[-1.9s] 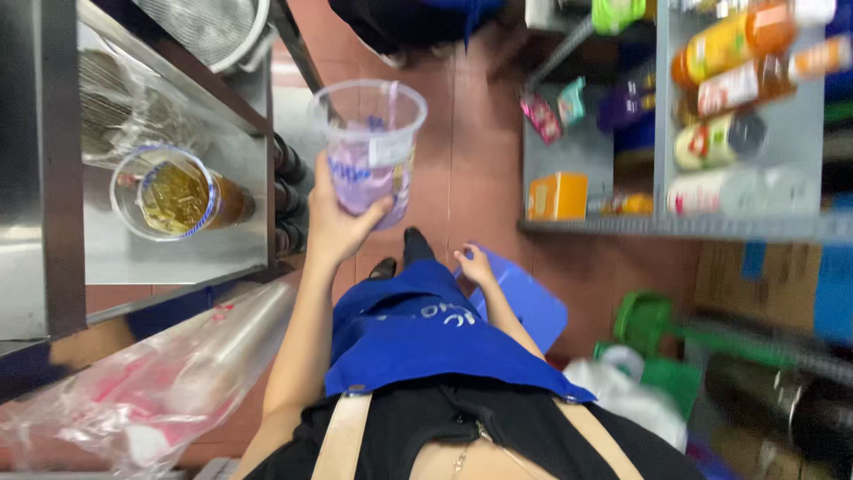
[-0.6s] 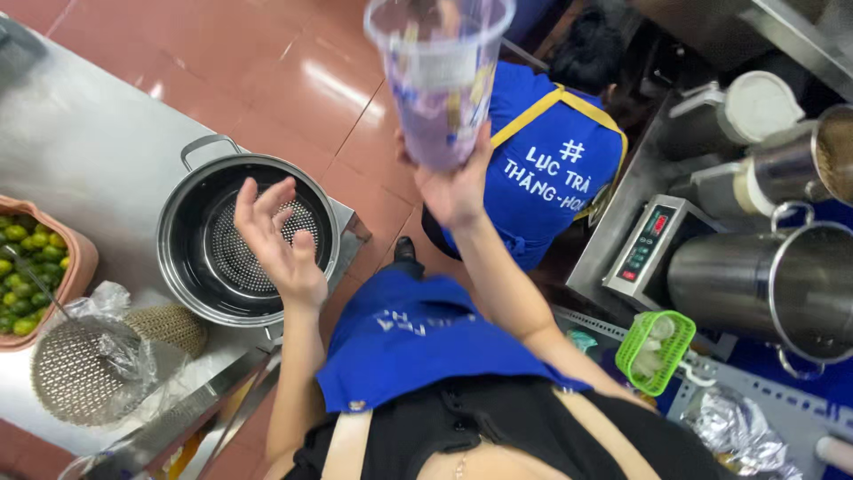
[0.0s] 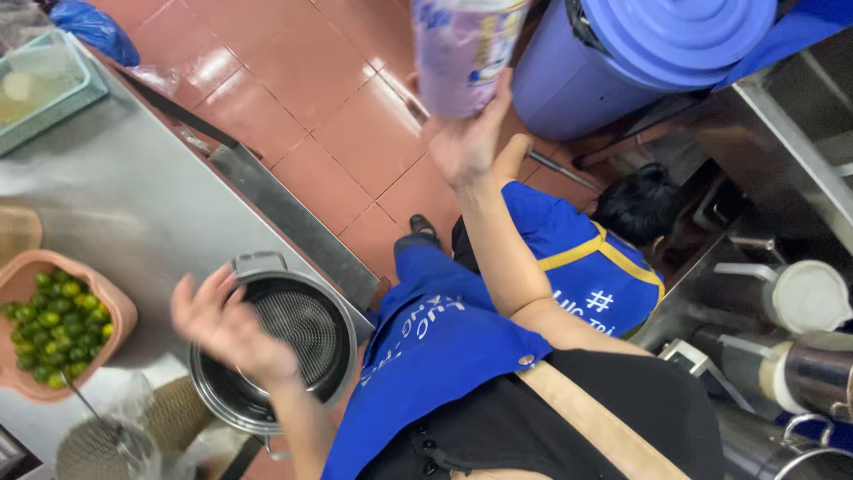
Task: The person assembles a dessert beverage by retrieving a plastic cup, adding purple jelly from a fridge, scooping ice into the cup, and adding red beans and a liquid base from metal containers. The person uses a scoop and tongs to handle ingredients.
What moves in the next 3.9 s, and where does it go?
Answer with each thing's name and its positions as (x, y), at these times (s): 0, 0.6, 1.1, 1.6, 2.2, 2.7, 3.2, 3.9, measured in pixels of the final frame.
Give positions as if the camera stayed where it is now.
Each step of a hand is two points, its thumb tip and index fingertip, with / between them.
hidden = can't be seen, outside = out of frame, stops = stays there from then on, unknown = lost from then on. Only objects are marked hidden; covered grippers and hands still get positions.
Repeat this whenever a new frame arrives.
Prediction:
clear plastic cup with purple paste: (465, 53) (292, 104) outside outside outside outside outside outside
left hand: (254, 298)/(201, 266) (343, 131)/(297, 109) outside outside outside outside outside outside
right hand: (504, 81)/(437, 66) (509, 216)/(525, 191) (511, 170)/(524, 180) outside outside outside outside outside

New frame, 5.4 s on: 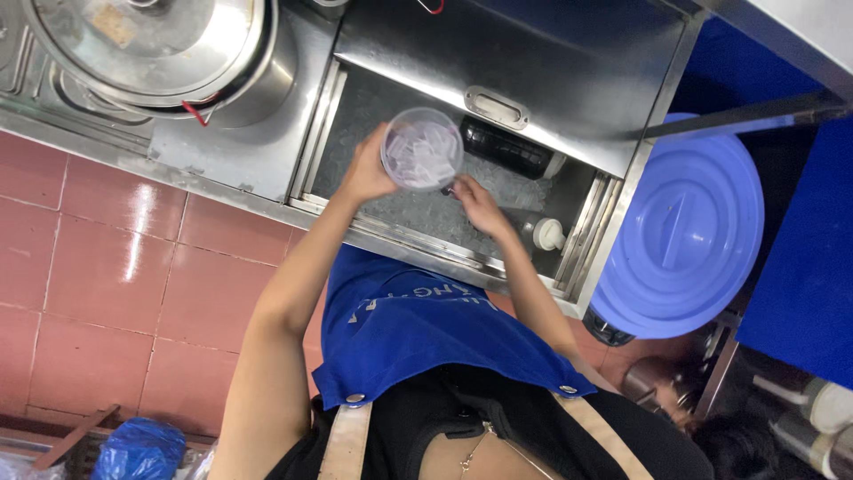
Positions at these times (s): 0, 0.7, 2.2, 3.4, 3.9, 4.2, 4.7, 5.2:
clear plastic cup with purple paste: (421, 151) (341, 150) (509, 25) stops
metal ice scoop: (449, 189) (434, 174) stops
left hand: (421, 174)/(408, 119) (382, 205)/(359, 110) outside outside outside (382, 28)/(325, 26) outside (403, 14)/outside
right hand: (449, 180)/(445, 165) (462, 80)/(446, 79) outside outside unknown

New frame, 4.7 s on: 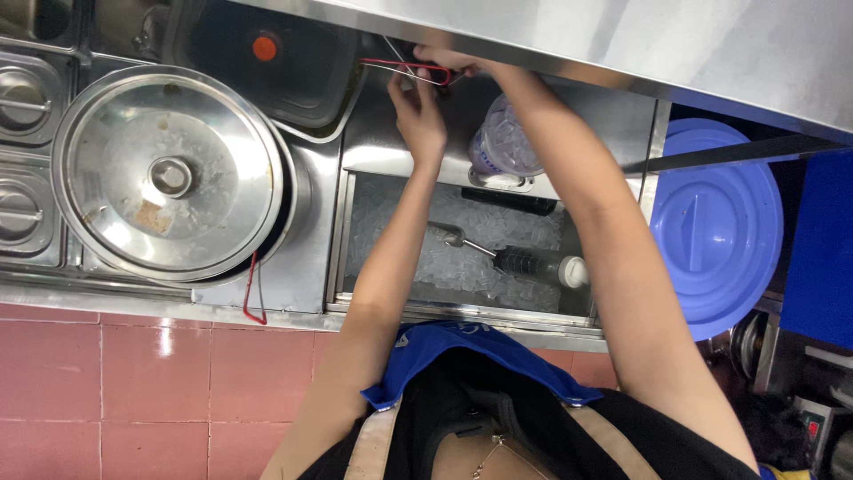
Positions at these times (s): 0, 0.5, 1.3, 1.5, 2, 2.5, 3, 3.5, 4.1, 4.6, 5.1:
rectangular steel topping pan: (429, 64) (432, 69) (436, 85) (423, 80) (425, 76) (420, 80) (421, 87) (418, 96) (425, 106) (421, 107) (416, 108)
slotted spoon with dark handle: hidden hidden hidden hidden (446, 81) (442, 85) (438, 89) (444, 105) (429, 130) (475, 114) (528, 151)
left hand: (421, 61)/(400, 55) (400, 115)/(379, 84) (412, 88)/(387, 53) (407, 87)/(382, 51) (402, 98)/(379, 65) (401, 102)/(376, 65) (398, 98)/(375, 62) (410, 121)/(391, 87) (412, 127)/(388, 90) (396, 133)/(377, 104) (389, 134)/(372, 106)
right hand: (410, 51)/(432, 47) (491, 9)/outside (482, 57)/(482, 59) (480, 90)/(450, 69) (472, 118)/(453, 78) (444, 90)/(441, 38) (472, 150)/(449, 98) (447, 152)/(447, 134) (452, 146)/(437, 129) (516, 164)/(504, 134) (522, 239)/(534, 206)

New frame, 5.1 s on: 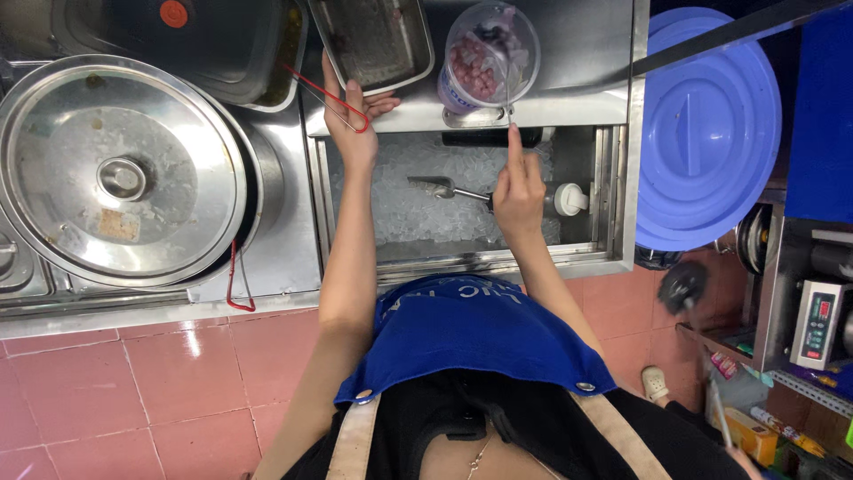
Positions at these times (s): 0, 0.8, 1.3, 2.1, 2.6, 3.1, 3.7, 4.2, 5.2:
rectangular steel topping pan: (373, 44) (349, 49) (354, 60) (346, 76) (408, 107) (412, 112) (441, 108) (440, 92) (450, 82)
slotted spoon with dark handle: (504, 69) (360, 37) (392, 49) (383, 85) (464, 62) (441, 55) (513, 58) (521, 85) (530, 61)
left hand: (351, 81)/(326, 53) (341, 82)/(319, 50) (355, 89)/(333, 58) (362, 106)/(327, 81) (395, 104)/(351, 80) (385, 96)/(332, 77) (426, 90)/(371, 71) (409, 82)/(360, 64) (414, 82)/(370, 58)
right hand: (513, 169)/(520, 129) (394, 96)/(369, 39) (436, 124)/(415, 66) (443, 132)/(405, 92) (534, 80)/(494, 61) (518, 73)/(475, 59) (592, 77)/(548, 56) (555, 133)/(543, 105) (600, 88)/(575, 74)

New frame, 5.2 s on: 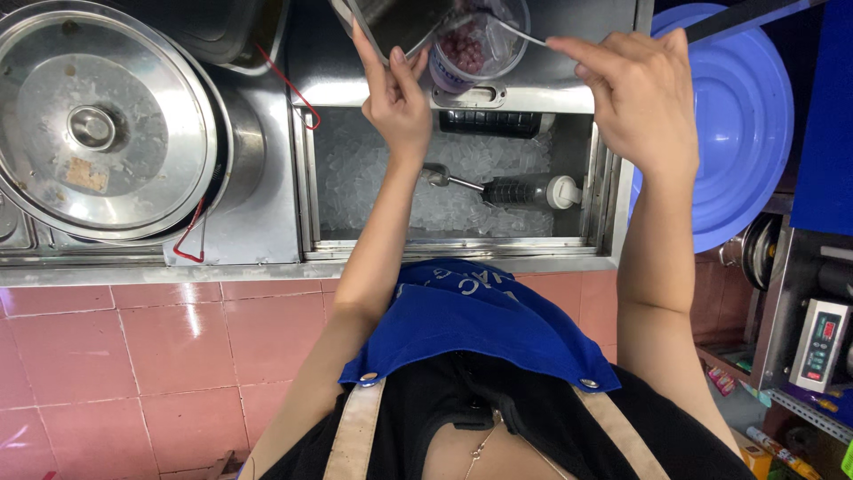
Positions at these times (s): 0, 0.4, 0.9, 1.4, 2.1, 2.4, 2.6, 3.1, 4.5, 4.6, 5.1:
clear plastic cup with purple paste: (477, 41) (477, 41) (477, 41) (477, 41) (477, 41) (477, 41) (475, 13) (459, 83) outside outside outside
rectangular steel topping pan: (396, 25) (375, 13) (364, 21) (351, 22) (334, 2) outside outside outside hidden hidden hidden
slotted spoon with dark handle: (507, 27) (511, 64) (510, 65) (508, 59) (363, 13) outside outside outside hidden hidden hidden
square steel pan lid: hidden hidden hidden hidden hidden hidden hidden hidden (133, 66) (133, 66) (119, 78)
left hand: (400, 55)/(354, 26) (360, 41)/(311, 11) (336, 38)/(308, 6) (332, 27)/(312, 7) (335, 43)/(311, 23) (403, 85)/(383, 54) (505, 81)/(421, 23) (512, 137)/(427, 25) outside outside outside
right hand: (588, 67)/(562, 50) (534, 136)/(532, 102) (529, 146)/(527, 109) (529, 143)/(526, 106) (381, 48)/(392, 22) (428, 107)/(439, 92) (508, 155)/(505, 151) (507, 146)/(504, 144) (174, 178)/(170, 169) (160, 184)/(163, 171) (80, 61)/(93, 52)

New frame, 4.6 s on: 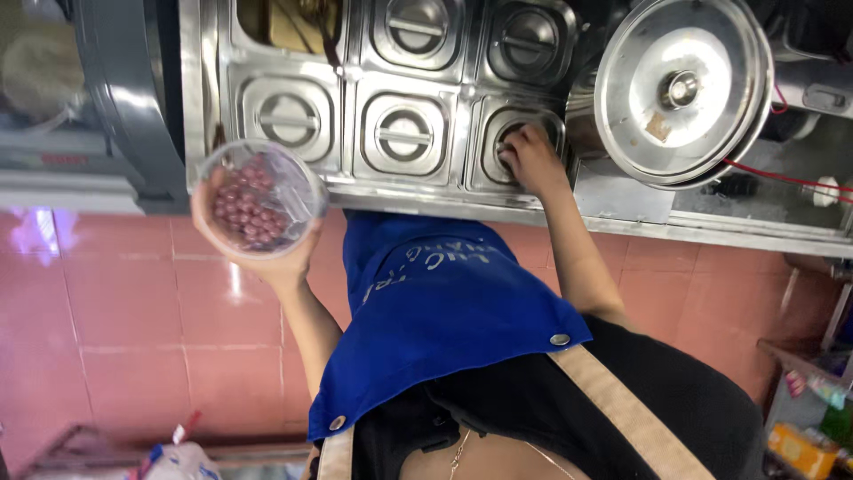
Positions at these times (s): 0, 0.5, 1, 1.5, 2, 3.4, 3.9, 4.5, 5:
clear plastic cup with purple paste: (259, 200) (264, 135) (192, 98) (202, 94) (313, 56) (500, 20) (450, 3) (470, 19) (467, 15)
slotted spoon with dark handle: hidden (319, 33) (319, 33) (338, 40) (529, 79) (529, 92) (508, 81) (556, 68) (555, 74)
left hand: (322, 211)/(200, 185) (322, 187)/(235, 106) (270, 148)/(168, 73) (276, 150)/(182, 65) (354, 124)/(288, 17) (506, 73)/outside (465, 62)/outside (481, 75)/outside (483, 73)/outside
right hand: (500, 150)/(505, 138) (489, 32)/(496, 25) (342, 104)/(377, 54) (364, 98)/(359, 73) (524, 107)/(536, 97) (513, 133)/(531, 116) (506, 104)/(518, 92) (559, 132)/(567, 119) (552, 128)/(570, 111)

